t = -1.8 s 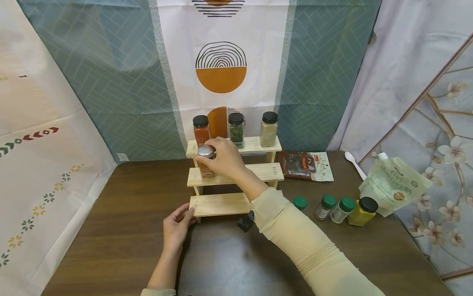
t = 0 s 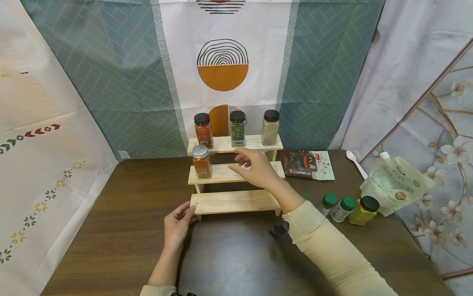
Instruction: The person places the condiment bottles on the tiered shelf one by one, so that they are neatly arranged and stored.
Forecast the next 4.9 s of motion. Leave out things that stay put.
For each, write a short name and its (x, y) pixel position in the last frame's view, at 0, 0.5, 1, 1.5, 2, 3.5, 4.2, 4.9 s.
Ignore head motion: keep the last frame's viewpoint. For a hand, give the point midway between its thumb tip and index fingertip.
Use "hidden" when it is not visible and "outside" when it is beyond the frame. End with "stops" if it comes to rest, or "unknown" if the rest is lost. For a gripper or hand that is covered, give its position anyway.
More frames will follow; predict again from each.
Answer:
small green-capped spice bottle: (300, 206) (300, 206) (300, 206) (300, 206) (300, 206) (289, 169) (251, 160) (239, 161)
right hand: (228, 159) (252, 162) (274, 164) (284, 178) (287, 192) (284, 160) (245, 152) (231, 153)

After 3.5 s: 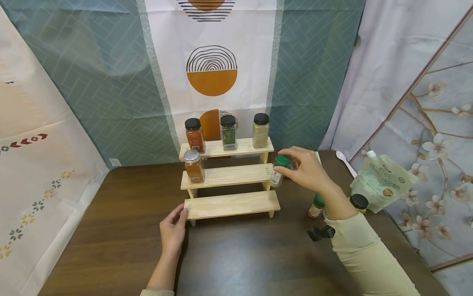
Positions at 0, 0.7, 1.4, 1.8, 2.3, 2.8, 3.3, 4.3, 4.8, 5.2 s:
small green-capped spice bottle: (279, 170) (242, 163) (231, 164) stops
right hand: (274, 162) (236, 155) (223, 157) (225, 156) (242, 162) (257, 170) (275, 173) (311, 188) (315, 201) (315, 197)

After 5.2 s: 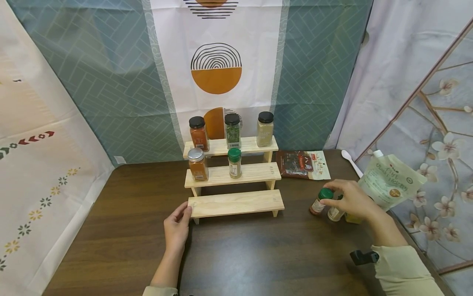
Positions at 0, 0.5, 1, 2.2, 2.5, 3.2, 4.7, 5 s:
small green-capped bottle of reddish spice: (321, 201) (314, 188) (303, 174) (268, 159) stops
right hand: (319, 196) (313, 182) (302, 167) (264, 152) (267, 154) (290, 164) (334, 198) (337, 204)

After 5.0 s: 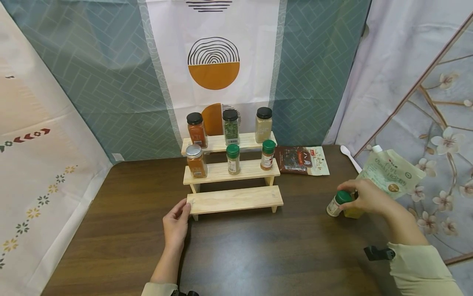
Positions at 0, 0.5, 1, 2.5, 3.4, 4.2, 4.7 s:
small green-capped bottle of pale spice: (338, 203) (334, 197) (317, 189) (263, 189) (234, 191) (216, 192) (215, 190)
right hand: (335, 199) (331, 192) (315, 186) (257, 183) (226, 185) (207, 187) (208, 186)

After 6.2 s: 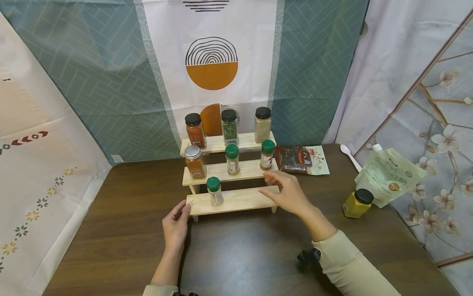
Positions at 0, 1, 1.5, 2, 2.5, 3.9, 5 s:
black-lidded jar of yellow powder: (357, 203) (357, 203) (357, 203) (357, 203) (357, 204) (341, 196) (299, 186)
right hand: (259, 183) (301, 180) (323, 179) (343, 180) (352, 188) (340, 190) (296, 178)

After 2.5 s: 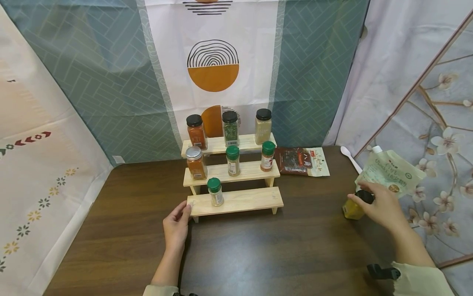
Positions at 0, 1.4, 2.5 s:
black-lidded jar of yellow powder: (357, 205) (341, 198) (299, 187)
right hand: (352, 189) (340, 191) (296, 180)

